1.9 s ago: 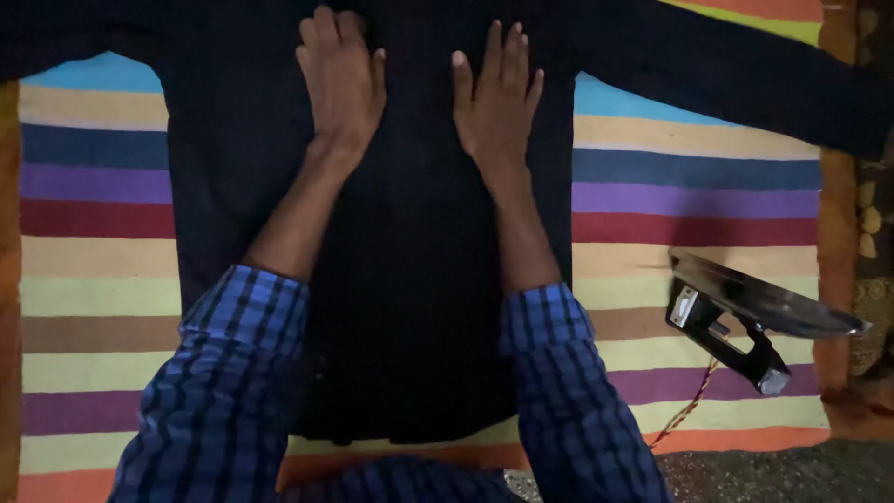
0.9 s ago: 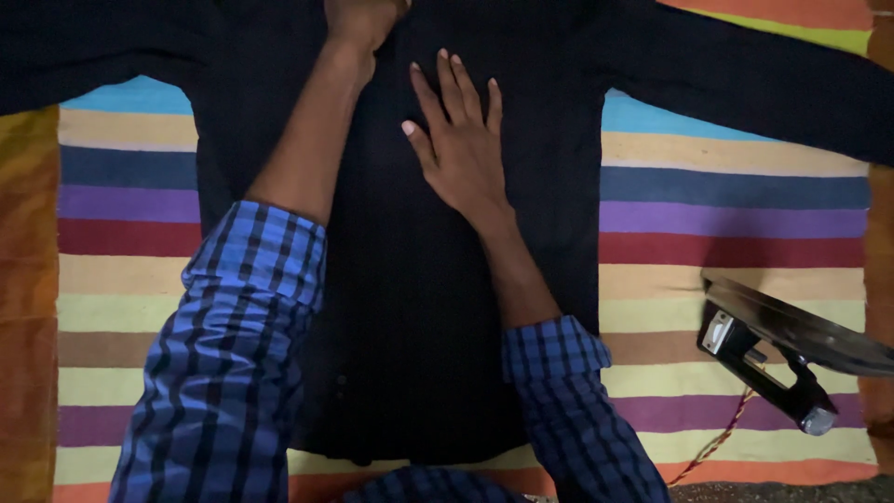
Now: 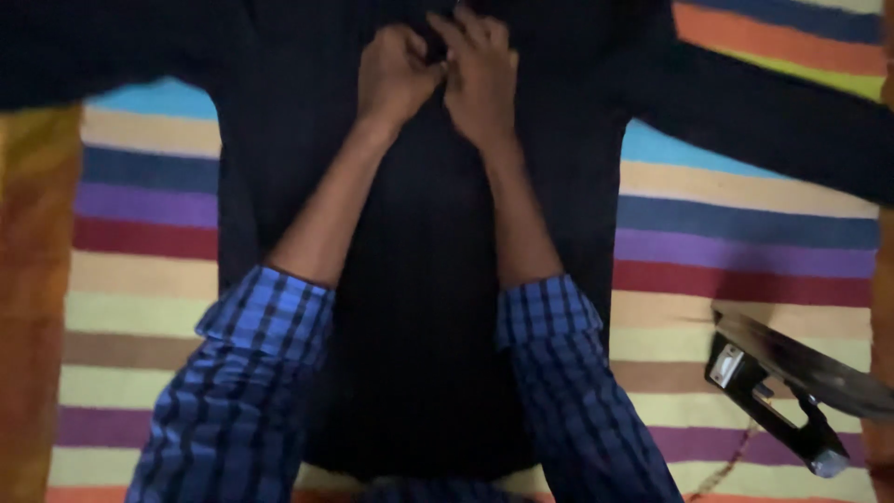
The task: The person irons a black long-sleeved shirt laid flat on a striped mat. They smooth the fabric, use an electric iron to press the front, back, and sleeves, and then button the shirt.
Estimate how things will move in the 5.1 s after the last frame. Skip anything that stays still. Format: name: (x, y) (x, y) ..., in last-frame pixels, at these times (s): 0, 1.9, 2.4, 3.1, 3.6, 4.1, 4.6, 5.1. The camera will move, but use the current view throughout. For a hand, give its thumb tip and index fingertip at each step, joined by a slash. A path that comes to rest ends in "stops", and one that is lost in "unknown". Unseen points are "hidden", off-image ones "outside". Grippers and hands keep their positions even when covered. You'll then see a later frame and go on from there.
left hand: (445, 62)/(421, 51) (418, 437)/(404, 426) outside/(381, 477) (408, 502)/(413, 451) (407, 349)/(394, 317) (418, 315)/(401, 323) (427, 274)/(386, 224) (434, 245)/(382, 176)

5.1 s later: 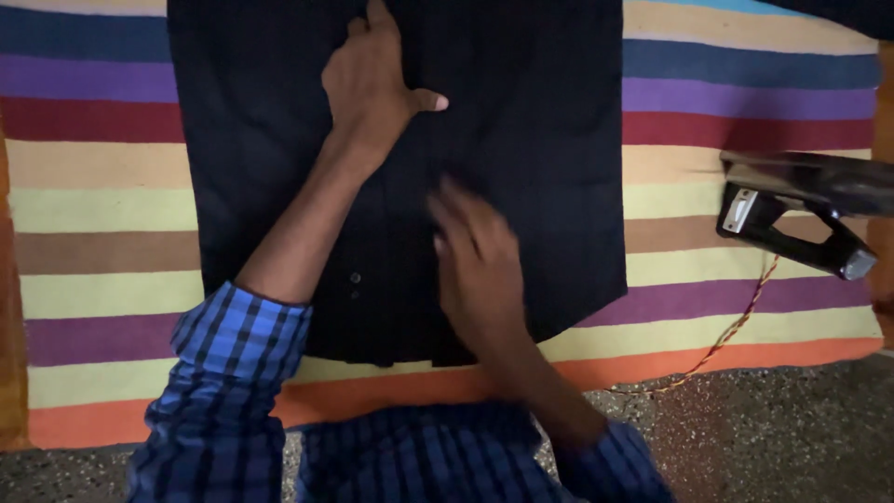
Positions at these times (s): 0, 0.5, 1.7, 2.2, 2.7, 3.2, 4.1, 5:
electric iron with black handle: (803, 204) (803, 204) (803, 204) (803, 204) (803, 204) (803, 204) (653, 340) (634, 348)
left hand: (439, 103)/(375, 13) (436, 98)/(383, 23) outside outside outside (555, 367)/(590, 288) (583, 191)/(616, 159) (598, 198)/(622, 109)
right hand: (435, 248)/(437, 203) (401, 171)/(443, 109) (406, 139)/(445, 74) (407, 132)/(445, 70) (407, 145)/(449, 74) (760, 297)/(805, 306) (674, 313)/(660, 327) (634, 340)/(638, 341)

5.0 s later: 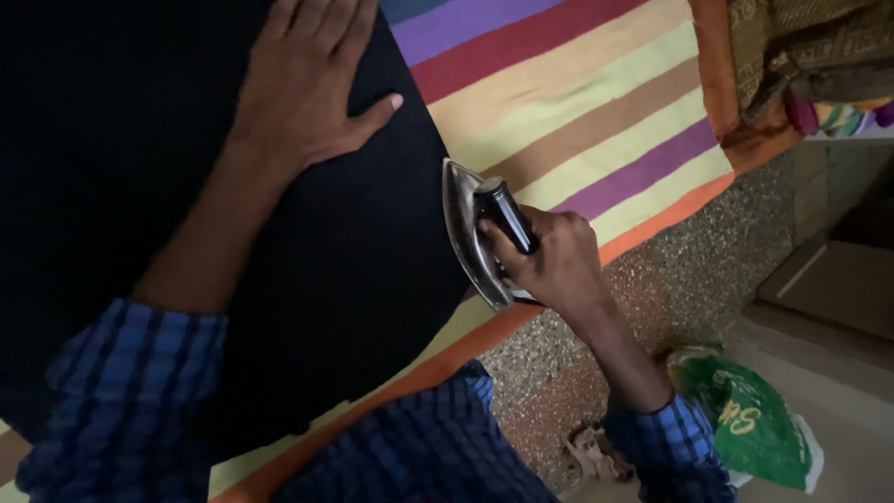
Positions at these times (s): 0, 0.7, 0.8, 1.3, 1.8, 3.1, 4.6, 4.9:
electric iron with black handle: (492, 235) (481, 229) (477, 227) (464, 198) (465, 191) (452, 150) (413, 34) (420, 56)
left hand: (398, 104)/outside (394, 86)/outside (392, 94)/outside (392, 87)/outside (370, 46)/outside (357, 53)/outside outside outside
right hand: (489, 227)/(503, 225) (484, 217)/(507, 229) (478, 213)/(503, 227) (464, 181)/(497, 199) (464, 168)/(491, 190) (438, 117)/(484, 148) outside/(423, 18) (400, 1)/(437, 41)

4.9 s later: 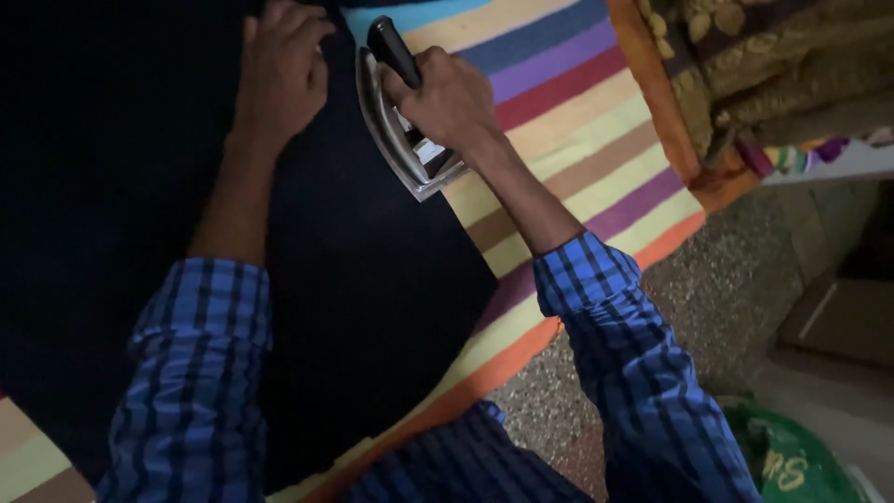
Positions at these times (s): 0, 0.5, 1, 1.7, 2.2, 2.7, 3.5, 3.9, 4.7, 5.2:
electric iron with black handle: (404, 117) (431, 174) (445, 219) (442, 258) (428, 313) (453, 331) (442, 353) (425, 355) (389, 387) (371, 381)
right hand: (387, 71)/(417, 101) (419, 137)/(454, 150) (435, 187)/(462, 201) (428, 237)/(467, 244) (429, 315)/(450, 283) (487, 352)/(466, 311) (476, 380)/(462, 338) (456, 378)/(438, 336) (417, 408)/(406, 370) (395, 408)/(387, 371)

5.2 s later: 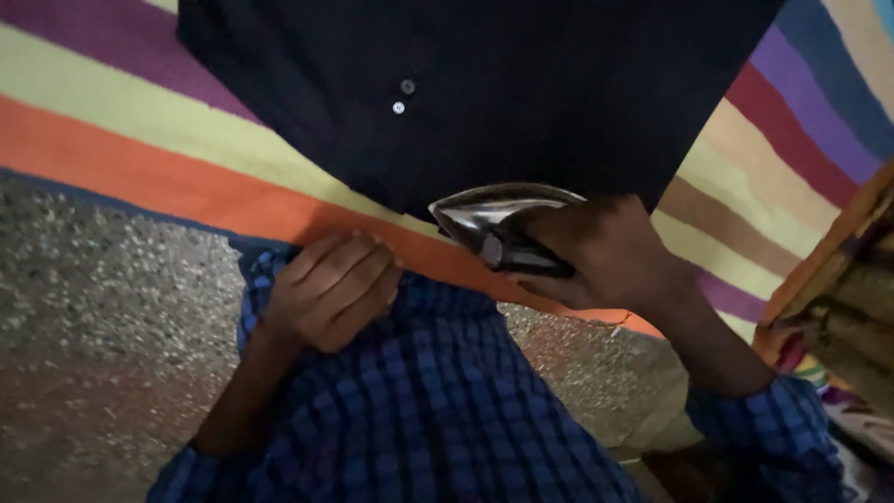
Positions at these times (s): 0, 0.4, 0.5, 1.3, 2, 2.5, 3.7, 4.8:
electric iron with black handle: (511, 229) (489, 209) (490, 200) (516, 166) (517, 119) (506, 166) (520, 123) (594, 15)
left hand: (395, 281)/(396, 263) (382, 259)/(385, 246) (384, 241)/(388, 231) (432, 110)/(456, 97) (456, 106)/(479, 84) (519, 50)/(558, 10) outside outside
right hand: (511, 278)/(531, 239) (487, 218)/(501, 234) (497, 198)/(499, 221) (538, 132)/(535, 165) (541, 71)/(536, 112) (516, 149)/(533, 148) (526, 105)/(528, 128) outside/(597, 30)

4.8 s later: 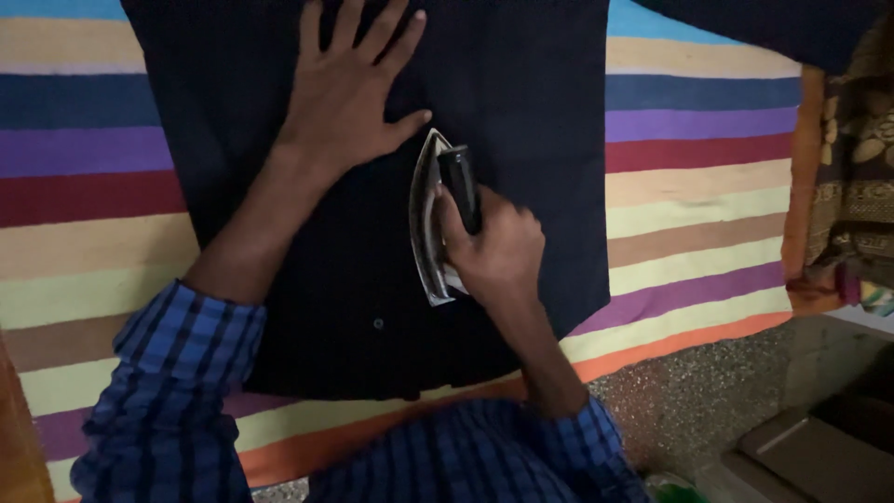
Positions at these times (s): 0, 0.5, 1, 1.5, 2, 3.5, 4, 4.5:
electric iron with black handle: (446, 218) (452, 169) (446, 109) (446, 62) outside (452, 51) (463, 126) (473, 193)
left hand: (425, 117)/(412, 15) (442, 16)/outside unknown
right hand: (442, 192)/(457, 218) (448, 129)/(464, 171) (439, 53)/(455, 109) outside/(453, 62) outside outside (458, 66)/(474, 63) (459, 136)/(488, 123)

